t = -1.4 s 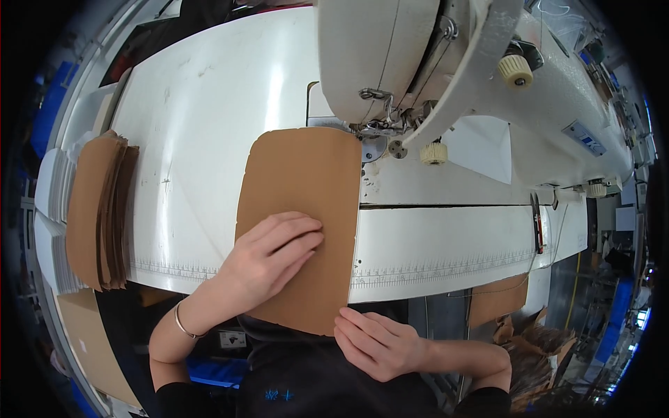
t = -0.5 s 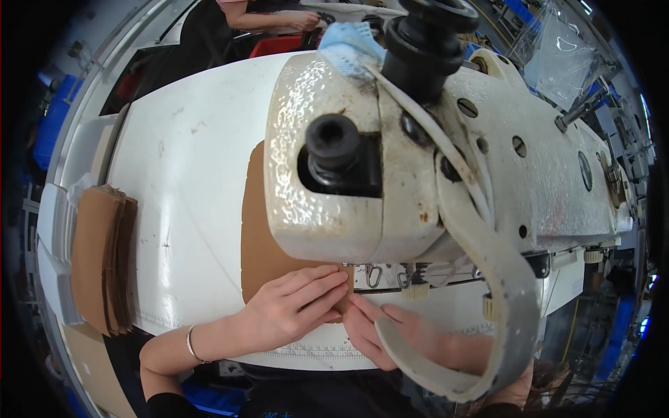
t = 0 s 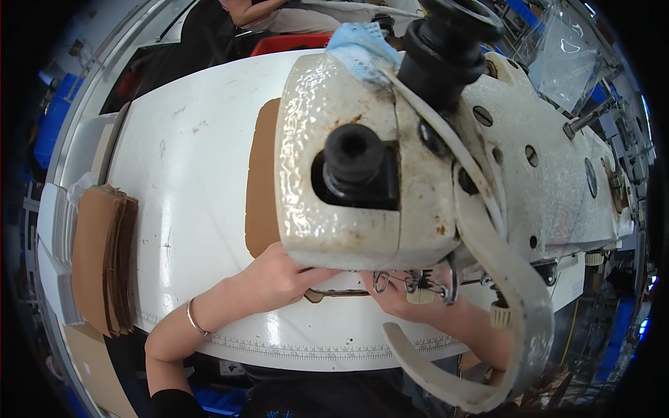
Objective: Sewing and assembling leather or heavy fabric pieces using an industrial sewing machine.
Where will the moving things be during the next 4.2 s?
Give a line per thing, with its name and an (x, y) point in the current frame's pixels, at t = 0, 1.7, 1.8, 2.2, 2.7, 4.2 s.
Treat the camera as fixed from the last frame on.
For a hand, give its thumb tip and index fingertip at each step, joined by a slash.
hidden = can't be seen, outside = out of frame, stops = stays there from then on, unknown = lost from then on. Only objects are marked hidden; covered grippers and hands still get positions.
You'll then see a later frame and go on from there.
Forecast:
brown fabric panel with rounded corners: (266, 188) (271, 153) (270, 146) (271, 272) (274, 274) (282, 279)
left hand: (319, 275)/(336, 263) (322, 206)/(336, 187) (318, 187)/(331, 162) (247, 282)/(231, 247) (244, 271)/(244, 243) (329, 264)/(337, 249)
right hand: (388, 262)/(381, 255) (383, 264)/(380, 257) (383, 265)/(380, 258) (394, 265)/(380, 258) (375, 331)/(355, 316) (388, 268)/(394, 269)

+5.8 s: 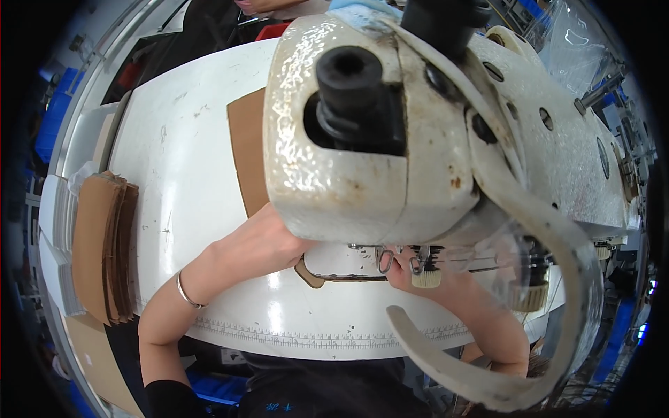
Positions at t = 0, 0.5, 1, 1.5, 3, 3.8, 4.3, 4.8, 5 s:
brown fabric panel with rounded corners: (251, 157) (248, 233) (253, 183) (258, 170) (325, 333) (489, 323) (501, 335) stops
thin white lining sheet: (491, 213) (491, 213) (491, 213) (491, 213) (491, 213) (491, 213) (491, 213) (485, 227) (484, 225)
left hand: (303, 241)/(328, 229) (323, 283)/(336, 257) (305, 251)/(333, 238) (312, 216)/(332, 204) (295, 367)/(294, 341) (302, 322)/(317, 303) (357, 333)/(371, 320) (449, 260)/(471, 242) (449, 247)/(472, 232)
right hand: (388, 251)/(396, 251) (381, 260)/(375, 255) (392, 257)/(387, 249) (390, 262)/(371, 247) (326, 365)/(316, 352) (487, 333)/(502, 335) (489, 250)/(490, 238) (473, 201)/(472, 189) (477, 200)/(474, 190)

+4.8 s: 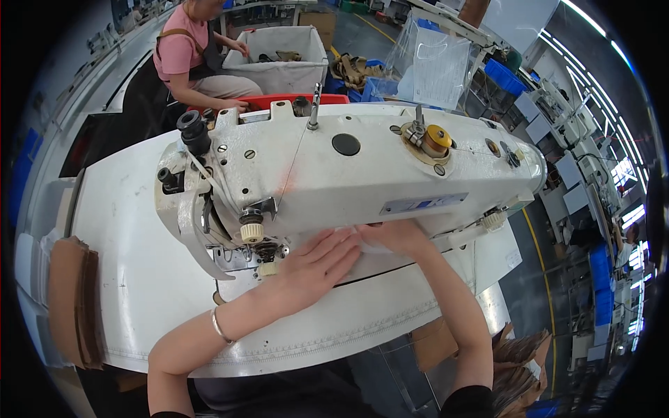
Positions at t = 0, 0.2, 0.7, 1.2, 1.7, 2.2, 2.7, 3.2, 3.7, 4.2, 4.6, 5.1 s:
brown fabric panel with rounded corners: (65, 301) (65, 301) (65, 301) (65, 301) (65, 301) (65, 296) (153, 361) (173, 379) (210, 335) stops
thin white lining sheet: (362, 240) (365, 240) (375, 279) (339, 334) (208, 318) (174, 316) (184, 321) (184, 321) (184, 321) (226, 285) (211, 288) (211, 287)
left hand: (340, 275)/(352, 255) (342, 267)/(357, 248) (365, 221)/(368, 203) (311, 353)/(319, 327) (93, 327)/(89, 322) (73, 335)/(70, 332) (146, 370)/(128, 354) (132, 328)/(134, 327) (222, 269)/(215, 267) (225, 294)/(222, 292) stops
right hand: (357, 225)/(357, 216) (361, 224)/(361, 217) (385, 339)/(390, 330) (339, 393)/(343, 379) (226, 346)/(212, 310) (186, 363)/(173, 340) (151, 363)/(143, 341) (236, 416)/(224, 404) (266, 396)/(275, 395) (239, 308)/(239, 302) (240, 311)/(241, 306) (238, 311)/(239, 311)

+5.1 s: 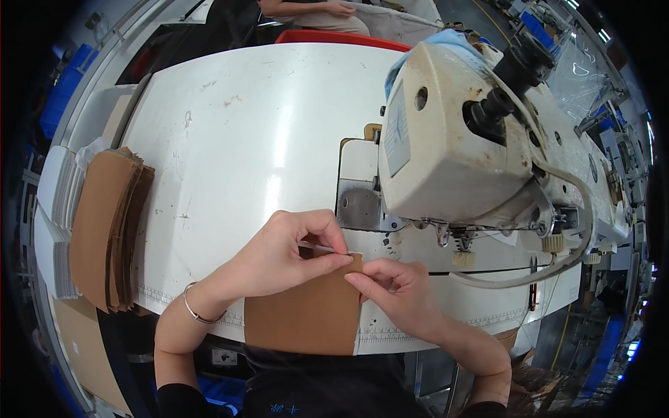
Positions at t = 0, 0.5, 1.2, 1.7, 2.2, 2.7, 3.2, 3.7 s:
brown fabric panel with rounded corners: (304, 308) (307, 298) (317, 285) (318, 281) (318, 285) (319, 294) stops
thin white lining sheet: (329, 249) (362, 327) (374, 317) (374, 319) hidden hidden hidden hidden
left hand: (345, 264)/(336, 258) (355, 247)/(349, 238) (345, 245)/(362, 233) (357, 262)/(369, 225) (323, 373)/(336, 365) (320, 385)/(331, 386) (321, 385)/(334, 388) (317, 389)/(322, 392)
right hand: (350, 280)/(345, 278) (378, 291)/(363, 280) (388, 253)/(379, 240) (390, 266)/(378, 241) (365, 369)/(360, 363) (367, 376)/(355, 373) (357, 374)/(351, 371) (363, 380)/(352, 374)

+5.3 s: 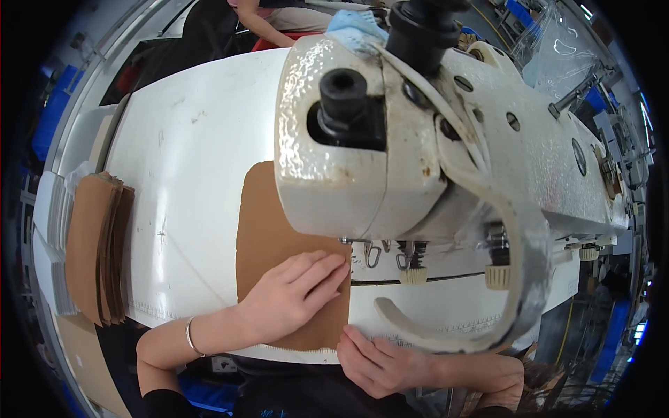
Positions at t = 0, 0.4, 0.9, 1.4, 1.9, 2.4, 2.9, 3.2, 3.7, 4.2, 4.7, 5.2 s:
brown fabric panel with rounded corners: (291, 254) (269, 202) (265, 172) (270, 149) (268, 147) (262, 150) (262, 146) (256, 163) (265, 257) (264, 255) (252, 220) (232, 201)
left hand: (333, 294)/(341, 264) (332, 290)/(340, 264) (306, 272)/(327, 251) (307, 241)/(325, 231) (299, 234)/(318, 227) (299, 234)/(330, 223) (296, 230)/(327, 218) (277, 148)/(282, 120) (217, 242)/(212, 198) (302, 318)/(324, 305) (305, 286)/(337, 270) (303, 240)/(319, 230)
right hand: (358, 361)/(352, 345) (372, 291)/(357, 284) (381, 265)/(364, 251) (389, 265)/(382, 256) (383, 254)/(379, 251) (369, 254)/(362, 244) (366, 251)/(369, 250) (364, 259)/(369, 258) (357, 303)/(327, 293) (363, 327)/(349, 310) (366, 291)/(351, 274) (381, 254)/(386, 252)

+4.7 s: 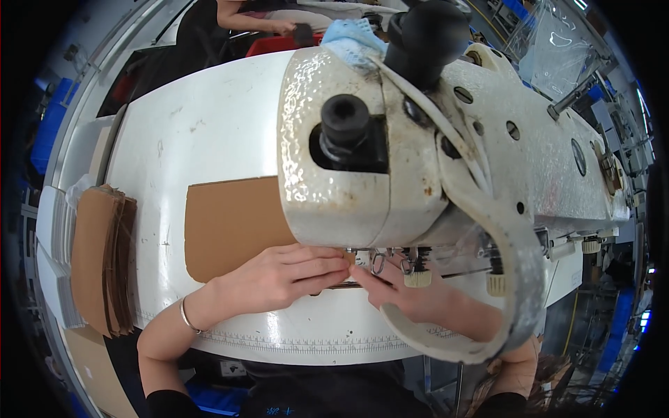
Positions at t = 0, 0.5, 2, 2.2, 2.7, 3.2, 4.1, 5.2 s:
brown fabric panel with rounded corners: (256, 227) (235, 209) (263, 220) (261, 190) (253, 165) (256, 238) (254, 177) (267, 308)
left hand: (312, 290)/(343, 274) (308, 245)/(323, 234) (311, 302)/(341, 285) (304, 280)/(341, 262) (304, 253)/(328, 240) (336, 288)/(339, 252) (316, 227)/(342, 209) (256, 357)/(285, 352)
right hand: (373, 293)/(357, 277) (386, 255)/(391, 253) (379, 295)/(353, 278) (379, 280)/(361, 260) (391, 255)/(397, 252) (390, 255)/(387, 249) (392, 250)/(376, 242) (523, 280)/(537, 267)

